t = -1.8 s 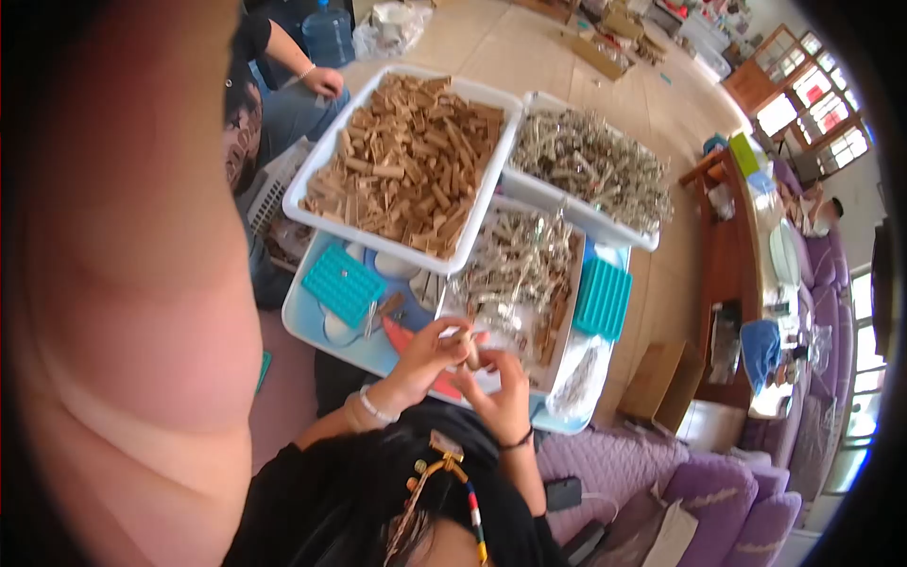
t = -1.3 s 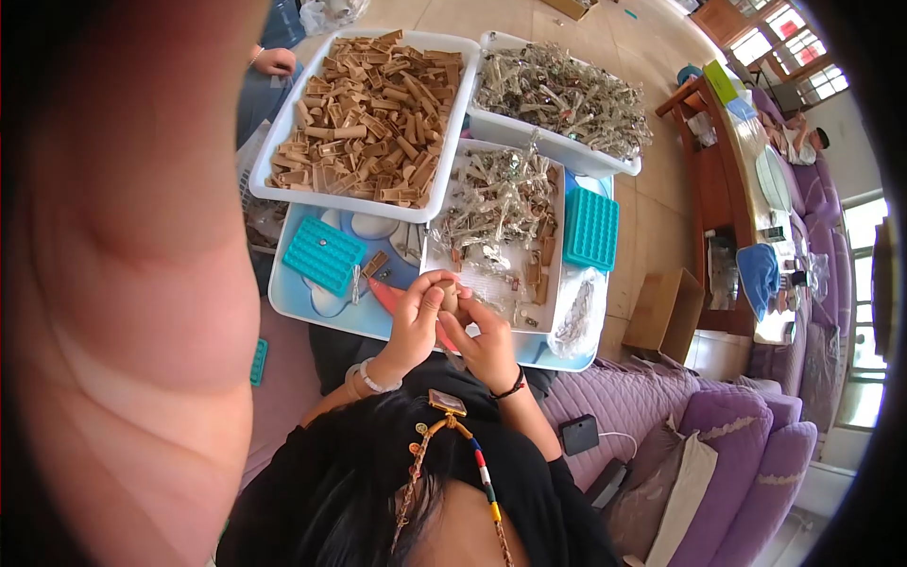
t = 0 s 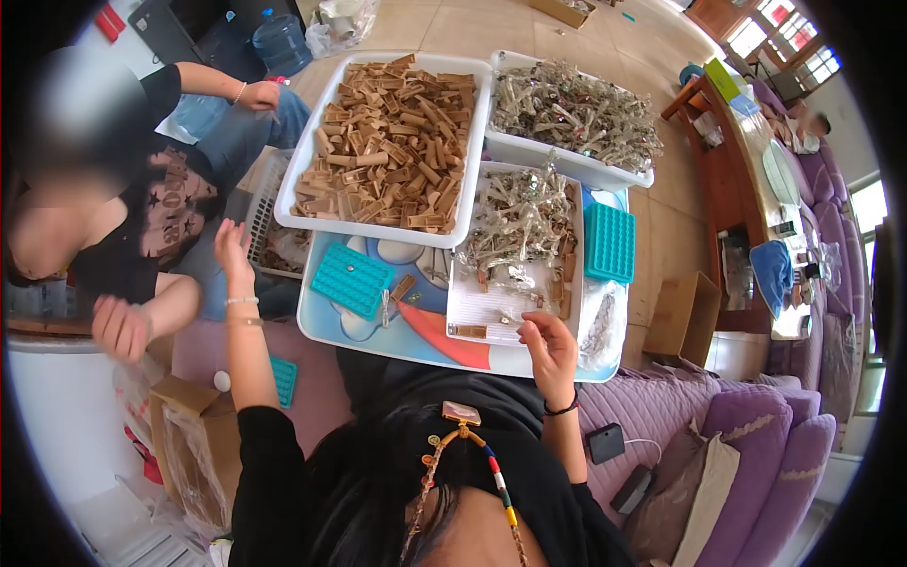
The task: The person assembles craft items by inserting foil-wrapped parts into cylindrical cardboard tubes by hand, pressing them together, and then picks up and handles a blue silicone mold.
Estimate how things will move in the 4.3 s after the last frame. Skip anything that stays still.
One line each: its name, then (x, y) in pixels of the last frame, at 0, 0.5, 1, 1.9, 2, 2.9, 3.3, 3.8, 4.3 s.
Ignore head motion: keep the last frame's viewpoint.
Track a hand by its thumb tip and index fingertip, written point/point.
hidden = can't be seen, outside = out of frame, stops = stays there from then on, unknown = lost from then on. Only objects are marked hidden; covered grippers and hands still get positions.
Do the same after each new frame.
brown cardboard tube piece: hidden hidden (525, 284) (466, 296) (465, 300) (482, 302) (473, 297) (470, 295) (432, 290)
flat brown cardboard piece: (468, 330) (468, 330) (468, 330) (468, 330) (468, 330) (482, 322) (488, 318) (514, 314) (489, 332)
left hand: (234, 228)/(228, 221) (311, 286)/(309, 279) (429, 298)/(435, 291) (453, 285)/(460, 273) (454, 287)/(459, 274) (480, 292)/(484, 282) (465, 283)/(472, 275) (456, 283)/(465, 268) (418, 275)/(432, 264)
right hand: (528, 325)/(525, 317) (476, 290)/(483, 268) (544, 287)/(543, 267) (558, 320)/(573, 301) (570, 319)/(584, 301) (483, 332)/(491, 326) (500, 328)/(505, 322) (525, 323)/(529, 315) (531, 327)/(537, 315)

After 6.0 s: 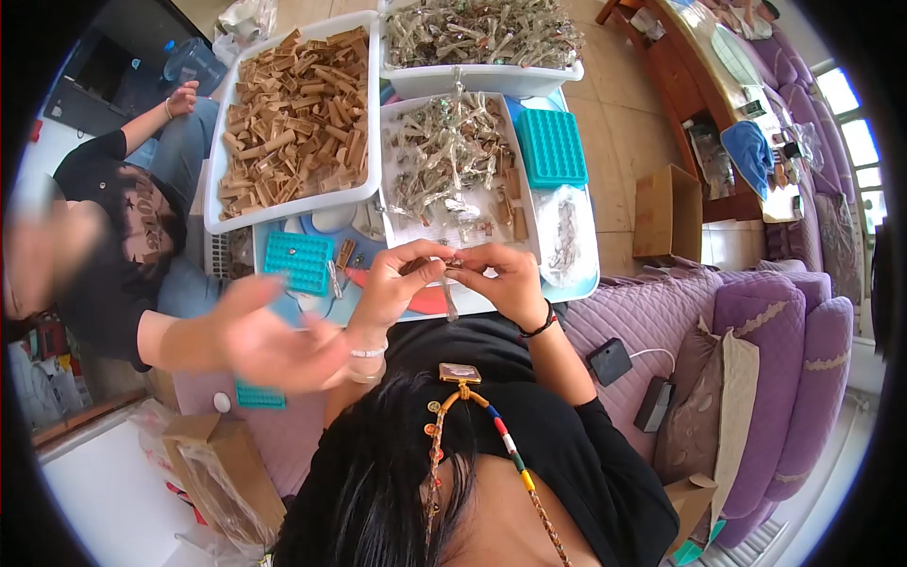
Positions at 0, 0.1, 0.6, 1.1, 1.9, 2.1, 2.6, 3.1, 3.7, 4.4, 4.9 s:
brown cardboard tube piece: (421, 265) (421, 263) (436, 264) (433, 252) (426, 249) (429, 249) (422, 254) (427, 254) (412, 250) stops
silvery foil-wrapped strip: (449, 291) (454, 287) (458, 274) (443, 266) (444, 288) (444, 294) (444, 310) (443, 313) (430, 308) (417, 302) (400, 278)
left hand: (444, 273)/(446, 264) (443, 265)/(450, 252) (437, 244)/(447, 226) (412, 234)/(432, 208) (410, 249)/(433, 220) (412, 248)/(435, 220) (409, 268)/(424, 223) (414, 265)/(432, 220) (389, 242)/(417, 215) (391, 236)/(415, 220) (394, 239)/(401, 220)
right hand: (455, 275)/(461, 257) (455, 273)/(463, 255) (461, 261)/(473, 249) (441, 278)/(458, 264) (438, 266)/(444, 250) (442, 265)/(445, 249) (439, 274)/(437, 258) (439, 274)/(440, 260) (427, 276)/(423, 244) (423, 278)/(421, 245) (426, 278)/(428, 263)

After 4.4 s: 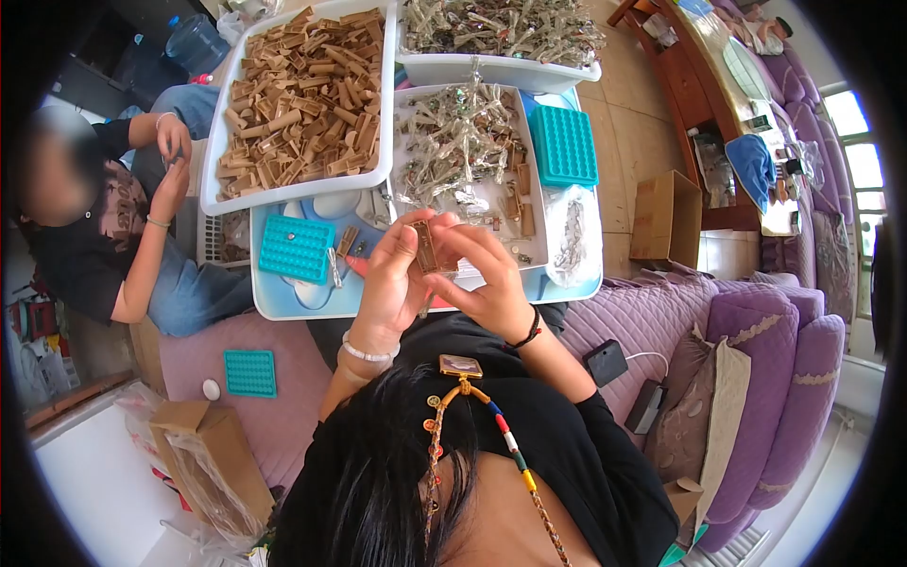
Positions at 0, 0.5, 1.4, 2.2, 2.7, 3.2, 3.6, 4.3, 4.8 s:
brown cardboard tube piece: (424, 245) (420, 243) (413, 249) (404, 256) (422, 258) (444, 264) (447, 268) (434, 259) (396, 254)
silvery foil-wrapped strip: (428, 298) (412, 272) (382, 226) (393, 204) (396, 216) hidden hidden hidden (392, 206)
left hand: (405, 227)/(430, 212) (408, 231)/(414, 211) (385, 232)/(411, 218) (384, 241)/(409, 229) (402, 238)/(425, 227) (428, 243)/(450, 234) (429, 248)/(456, 240) (412, 239)/(442, 227) (374, 234)/(402, 221)
right hand: (436, 273)/(437, 239) (436, 273)/(440, 257) (440, 277)/(446, 264) (521, 250)/(528, 242) (520, 246)/(524, 246) (469, 266)/(476, 254) (467, 269)/(464, 256) (576, 246)/(577, 238) (523, 219)/(522, 214)

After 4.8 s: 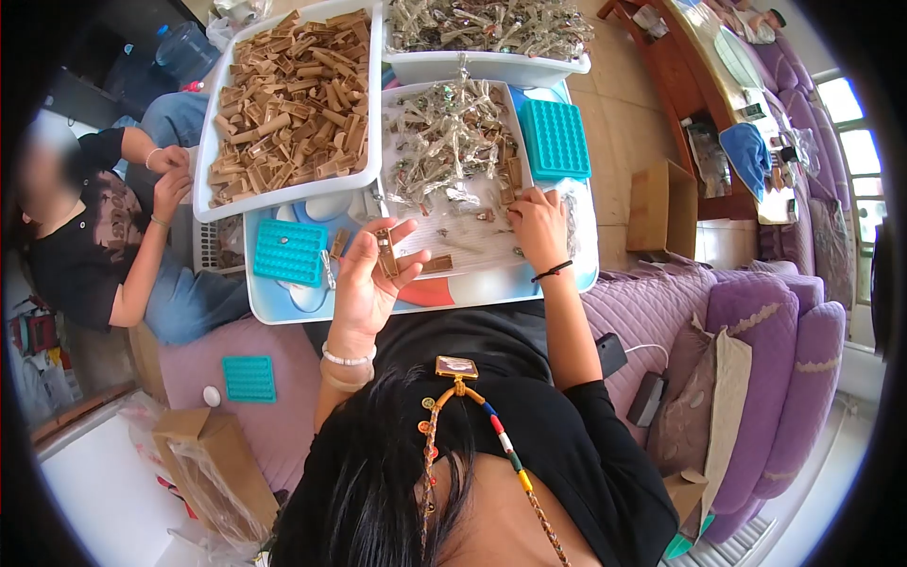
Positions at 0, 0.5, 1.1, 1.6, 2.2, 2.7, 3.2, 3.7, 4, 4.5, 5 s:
brown cardboard tube piece: (387, 254) (361, 253) (418, 265) (426, 272) (423, 276) (353, 267) (320, 263) (408, 266) (420, 273) (410, 277) (411, 286)
left hand: (364, 235)/(392, 221) (338, 237)/(363, 220) (396, 243)/(426, 234) (407, 247)/(437, 242) (412, 252)/(439, 246) (332, 245)/(355, 236) (298, 246)/(316, 233) (389, 240)/(414, 238) (404, 247)/(429, 244) (392, 258)/(414, 247) (388, 262)/(406, 253)
right hand: (516, 214)/(514, 209) (515, 212)/(512, 211) (518, 211)/(513, 208) (450, 262)/(442, 249) (443, 268)/(439, 255) (424, 253)/(437, 243) (403, 263)/(404, 256) (457, 238)/(447, 227) (442, 251)/(438, 240) (425, 265)/(421, 255) (411, 271)/(408, 260)

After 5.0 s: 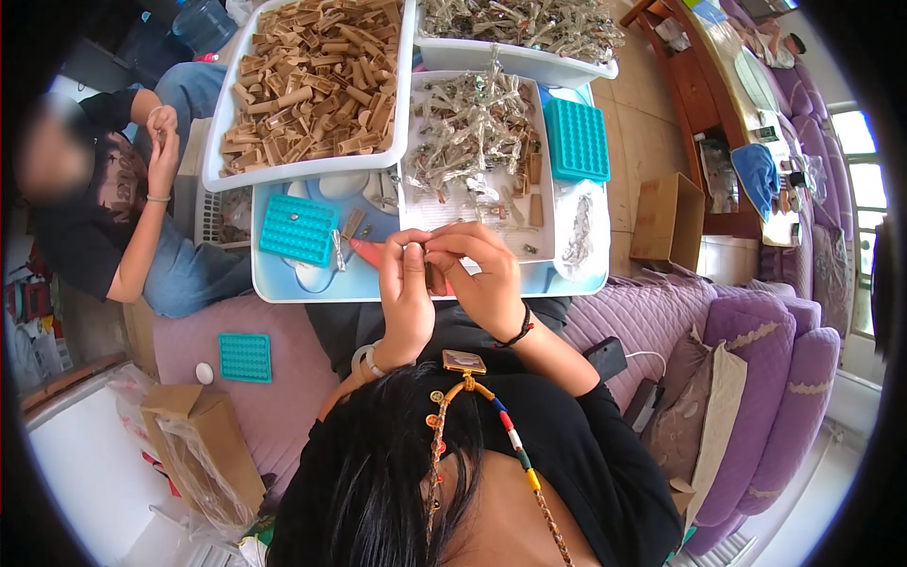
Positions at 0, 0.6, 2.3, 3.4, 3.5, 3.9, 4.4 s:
brown cardboard tube piece: (434, 272) (450, 281) (419, 254) hidden hidden hidden hidden
teal silicone mold tray: (577, 139) (577, 139) (650, 139) (480, 201) stops
left hand: (411, 245)/(429, 238) (429, 248)/(453, 241) (406, 231)/(425, 226) (447, 217)/(465, 208) (450, 217)/(462, 215) (441, 209)/(455, 209) (433, 207)/(445, 208)
right hand: (436, 256)/(434, 245) (450, 257)/(459, 227) (676, 166)/(637, 133) (528, 197)/(502, 188) (527, 197)/(502, 188) (528, 202)/(503, 190) (509, 224)/(527, 179)

